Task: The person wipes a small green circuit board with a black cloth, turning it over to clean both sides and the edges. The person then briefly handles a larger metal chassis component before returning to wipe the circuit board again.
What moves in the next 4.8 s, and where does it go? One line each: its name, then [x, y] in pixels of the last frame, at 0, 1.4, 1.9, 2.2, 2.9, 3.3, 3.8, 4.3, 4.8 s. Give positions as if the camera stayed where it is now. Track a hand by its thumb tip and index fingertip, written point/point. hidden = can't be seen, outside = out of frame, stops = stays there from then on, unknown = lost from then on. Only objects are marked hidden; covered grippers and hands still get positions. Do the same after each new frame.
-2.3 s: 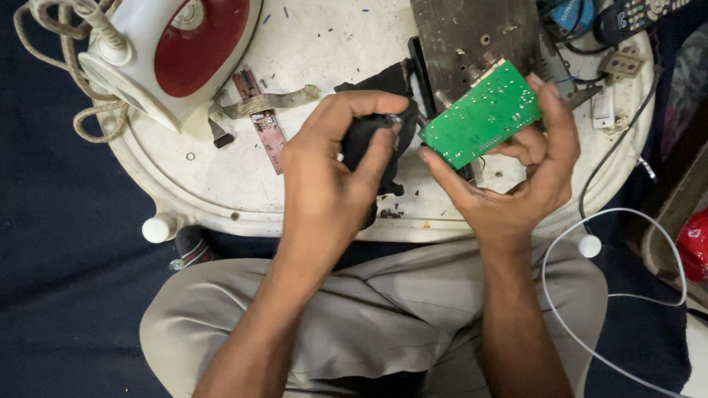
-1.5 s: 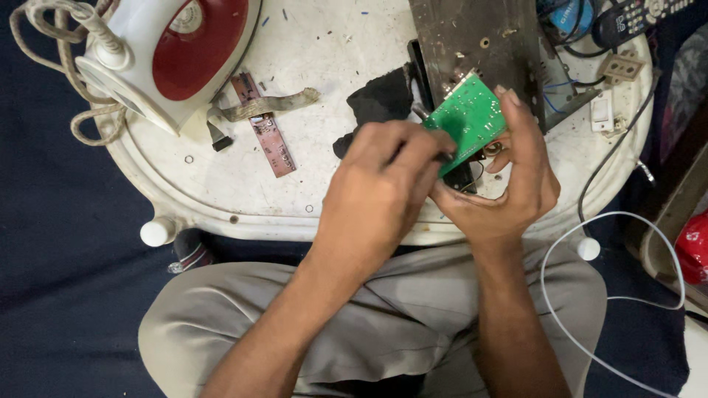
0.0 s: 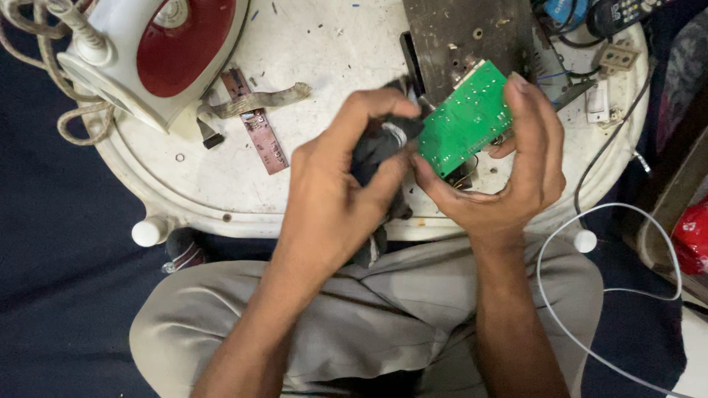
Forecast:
small green circuit board: [465, 119] [456, 115] [465, 120] [463, 120] [461, 123] [470, 118] [462, 123] [471, 119] [480, 118]
black cloth: [382, 149] [373, 134] [381, 150] [373, 165] [388, 150] [382, 156] [387, 151] [372, 163] [391, 175]
left hand: [398, 158]/[401, 115] [440, 196]/[439, 163] [394, 148]/[395, 127] [373, 129]/[377, 107] [404, 169]/[417, 137] [402, 157]/[401, 127] [406, 163]/[387, 135] [376, 134]/[364, 123] [391, 118]/[417, 109]
right hand: [419, 154]/[516, 85] [409, 153]/[496, 86] [419, 153]/[511, 94] [415, 151]/[512, 94] [412, 152]/[504, 98] [419, 152]/[521, 102] [417, 151]/[513, 105] [415, 160]/[538, 102] [420, 164]/[543, 101]

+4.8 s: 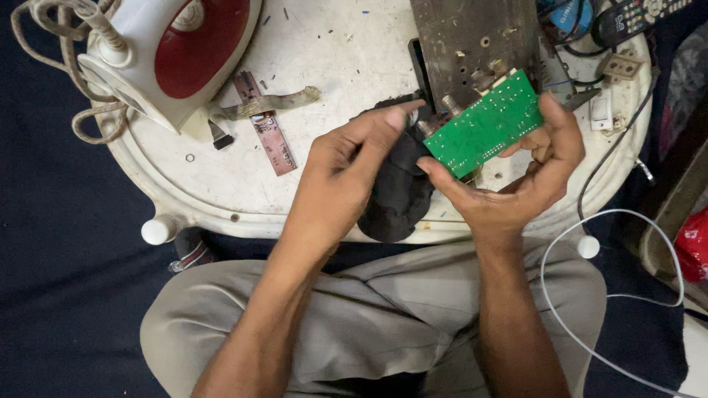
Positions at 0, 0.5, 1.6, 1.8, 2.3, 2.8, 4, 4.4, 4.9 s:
small green circuit board: [483, 124] [470, 128] [472, 127] [460, 133] [446, 140] [441, 140] [505, 139] [510, 138] [496, 145]
black cloth: [396, 177] [396, 180] [400, 175] [386, 155] [386, 152] [385, 153] [425, 169] [402, 152] [372, 133]
left hand: [398, 122]/[422, 114] [421, 152]/[412, 130] [410, 129]/[406, 114] [365, 99]/[376, 84] [410, 140]/[410, 117] [400, 135]/[400, 123] [430, 136]/[445, 109] [441, 142]/[448, 127] [468, 171]/[468, 150]
right hand: [424, 167]/[545, 108] [414, 165]/[520, 92] [438, 181]/[510, 89] [423, 187]/[507, 94] [400, 186]/[482, 101] [400, 182]/[480, 98] [502, 197]/[507, 82] [536, 186]/[507, 81] [507, 205]/[488, 94]

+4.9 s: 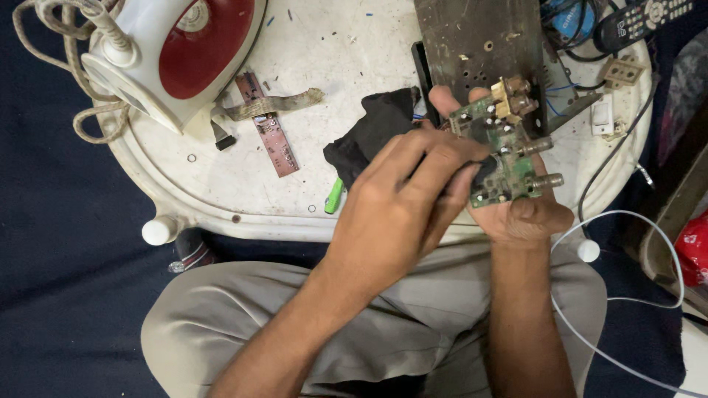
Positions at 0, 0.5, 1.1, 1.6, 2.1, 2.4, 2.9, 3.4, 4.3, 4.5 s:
small green circuit board: [503, 149] [498, 153] [495, 148] [497, 144] [500, 141] [505, 147] [510, 138] [504, 142] [499, 144] [510, 134]
black cloth: [378, 135] [374, 134] [370, 137] [367, 133] [372, 137] [364, 132] [383, 140] [373, 140] [367, 140] [367, 142]
left hand: [476, 176]/[477, 154] [482, 183]/[478, 163] [498, 188]/[495, 164] [482, 183]/[489, 158] [471, 197]/[501, 165] [454, 170]/[477, 144] [458, 178]/[473, 142] [479, 208]/[503, 178] [482, 189]/[500, 157] [478, 181]/[487, 159]
right hand: [513, 210]/[495, 97] [512, 217]/[473, 100] [522, 213]/[476, 123] [516, 203]/[468, 104] [517, 195]/[476, 105] [539, 197]/[485, 120] [574, 177]/[486, 103] [547, 202]/[457, 129] [552, 197]/[465, 110] [598, 172]/[460, 115]

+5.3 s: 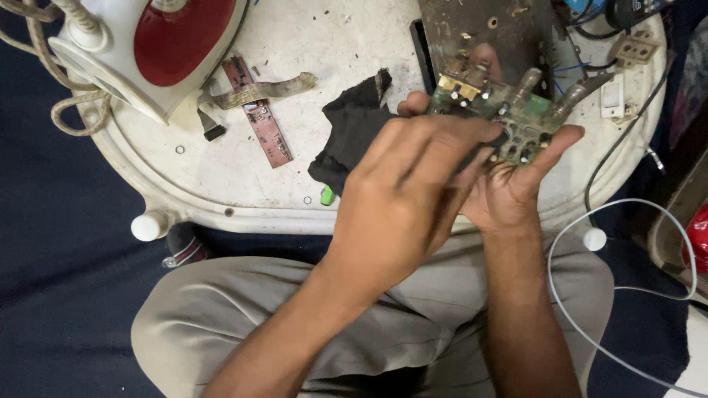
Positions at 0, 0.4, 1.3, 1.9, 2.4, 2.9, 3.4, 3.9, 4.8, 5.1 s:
small green circuit board: [496, 115] [485, 101] [486, 109] [480, 107] [484, 100] [498, 99] [506, 98] [504, 95] [473, 101] [464, 97]
black cloth: [356, 133] [361, 133] [344, 132] [354, 137] [359, 135] [357, 138] [362, 137] [366, 145] [355, 131] [353, 128]
left hand: [479, 164]/[488, 130] [470, 181]/[499, 142] [443, 150]/[461, 108] [471, 171]/[483, 126] [464, 171]/[488, 136] [483, 177]/[480, 149] [467, 163]/[463, 135] [489, 176]/[491, 149] [444, 166]/[467, 117] [443, 163]/[468, 115]
right hand: [582, 138]/[479, 76] [560, 131]/[488, 62] [546, 135]/[482, 80] [520, 144]/[498, 82] [525, 138]/[510, 78] [517, 140]/[527, 81] [564, 135]/[532, 65] [555, 132]/[530, 66] [541, 93]/[472, 41] [537, 73]/[453, 34]

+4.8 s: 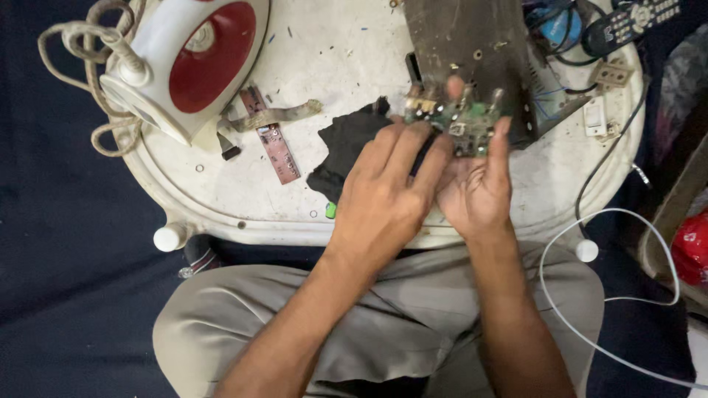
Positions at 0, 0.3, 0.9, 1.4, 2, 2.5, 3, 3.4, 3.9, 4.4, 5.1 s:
small green circuit board: [454, 122] [445, 119] [430, 108] [448, 112] [450, 116] [491, 102] [494, 107] [469, 120] [491, 119] [493, 111] [468, 119]
black cloth: [350, 149] [348, 147] [338, 148] [351, 149] [343, 149] [372, 181] [410, 183] [403, 194] [395, 174] [403, 182] [401, 179]
left hand: [429, 178]/[445, 135] [428, 175]/[446, 133] [425, 164]/[440, 122] [390, 134]/[401, 105] [406, 152]/[421, 117] [360, 133]/[354, 118] [396, 128]/[421, 116] [419, 143]/[404, 138] [441, 161]/[426, 145] [408, 132]/[397, 128] [425, 138]/[401, 119]
right hand: [510, 113]/[450, 72] [503, 97]/[433, 67] [489, 101]/[427, 71] [503, 109]/[425, 97] [508, 113]/[440, 79] [552, 111]/[505, 57] [547, 123]/[501, 70] [515, 144]/[470, 83] [550, 134]/[499, 79] [544, 134]/[506, 71] [462, 133]/[487, 95]

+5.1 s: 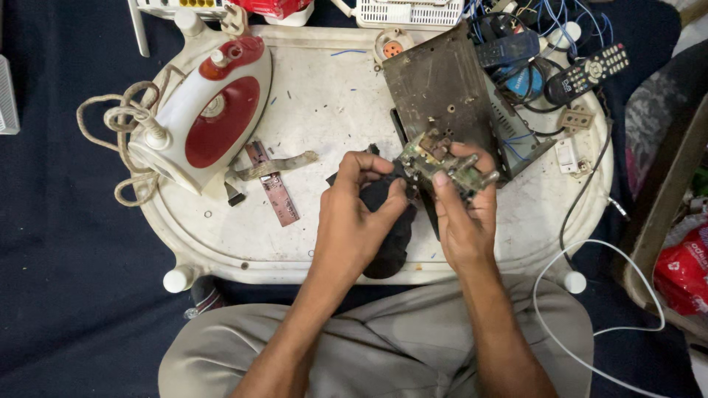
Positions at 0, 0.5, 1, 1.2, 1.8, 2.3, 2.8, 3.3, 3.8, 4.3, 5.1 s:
small green circuit board: [442, 166] [475, 155] [474, 156] [470, 161] [448, 177] [463, 169] [474, 162] [454, 173] [452, 171] [459, 164] [452, 165]
left hand: [403, 184]/[383, 168] [407, 196]/[395, 179] [367, 170]/[358, 163] [388, 176]/[384, 165] [407, 180]/[408, 168] [408, 197]/[399, 191] [409, 184]/[410, 170] [408, 180]/[403, 178] [406, 179]/[402, 178] [415, 190]/[408, 172] [412, 187]/[400, 180]
right hand: [438, 178]/[457, 146] [477, 164]/[501, 133] [473, 167]/[494, 136] [470, 169]/[489, 140] [443, 184]/[463, 161] [464, 174]/[488, 155] [473, 172]/[499, 148] [452, 183]/[466, 162] [452, 180]/[459, 165] [459, 173]/[468, 155] [441, 178]/[455, 152]

